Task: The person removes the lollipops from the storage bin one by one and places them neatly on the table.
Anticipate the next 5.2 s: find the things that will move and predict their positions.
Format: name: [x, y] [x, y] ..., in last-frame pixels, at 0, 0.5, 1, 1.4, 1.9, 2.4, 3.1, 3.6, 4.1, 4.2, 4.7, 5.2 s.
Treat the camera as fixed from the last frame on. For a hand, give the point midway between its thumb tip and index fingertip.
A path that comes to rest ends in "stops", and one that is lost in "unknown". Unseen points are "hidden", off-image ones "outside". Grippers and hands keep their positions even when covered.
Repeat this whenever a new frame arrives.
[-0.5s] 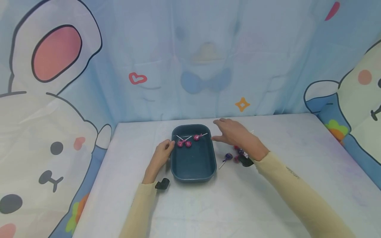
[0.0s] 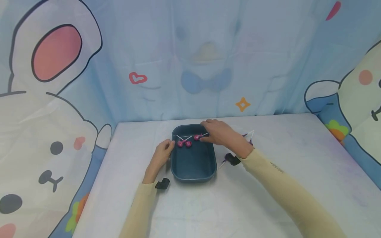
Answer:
pink lollipop: [188, 143] [188, 143] [188, 143] [187, 143] [186, 142] [189, 140] [196, 137] [206, 134] [219, 134] [223, 134] [236, 135] [246, 137]
right hand: [211, 132] [203, 136] [199, 140] [199, 141] [199, 140] [201, 139] [210, 139] [218, 136] [230, 136] [233, 136] [246, 138] [256, 139]

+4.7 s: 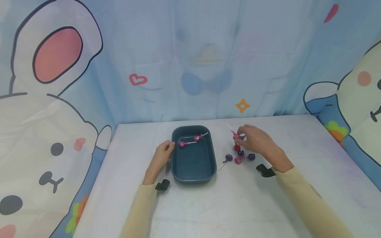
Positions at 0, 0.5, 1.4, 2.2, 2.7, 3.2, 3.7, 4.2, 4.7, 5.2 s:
pink lollipop: [236, 136] [245, 138] [256, 145] [256, 148] stops
right hand: [246, 139] [256, 140] [265, 147] [266, 150] [266, 148] [263, 135] [253, 132] [240, 129] [227, 128] [214, 130]

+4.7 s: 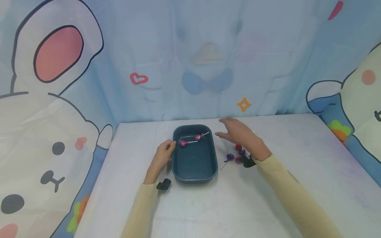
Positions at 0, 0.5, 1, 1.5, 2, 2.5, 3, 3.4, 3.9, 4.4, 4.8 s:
pink lollipop: [183, 143] [183, 143] [183, 143] [183, 143] [183, 143] [182, 143] [181, 143] [181, 143] [184, 140] [190, 139] [200, 137]
right hand: [228, 128] [215, 129] [205, 134] [197, 139] [195, 143] [194, 143] [192, 143] [193, 142] [196, 141] [201, 140] [210, 139]

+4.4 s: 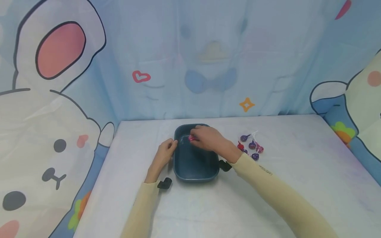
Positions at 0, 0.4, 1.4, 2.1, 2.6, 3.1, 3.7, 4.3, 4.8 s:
pink lollipop: [192, 138] [202, 136] [238, 131] [260, 137] [266, 143] hidden hidden hidden hidden
right hand: [202, 139] [212, 138] [246, 134] [267, 139] [272, 143] [271, 137] [262, 128] [246, 125] [229, 125]

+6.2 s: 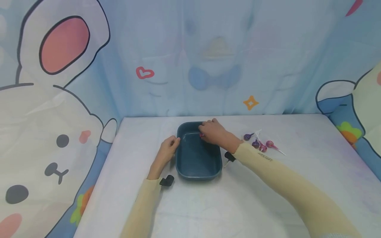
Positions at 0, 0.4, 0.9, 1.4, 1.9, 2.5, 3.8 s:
pink lollipop: [201, 136] hidden hidden hidden hidden [210, 131] hidden
right hand: [212, 134] [212, 135] [213, 136] [210, 134] [210, 135] [220, 134] unknown

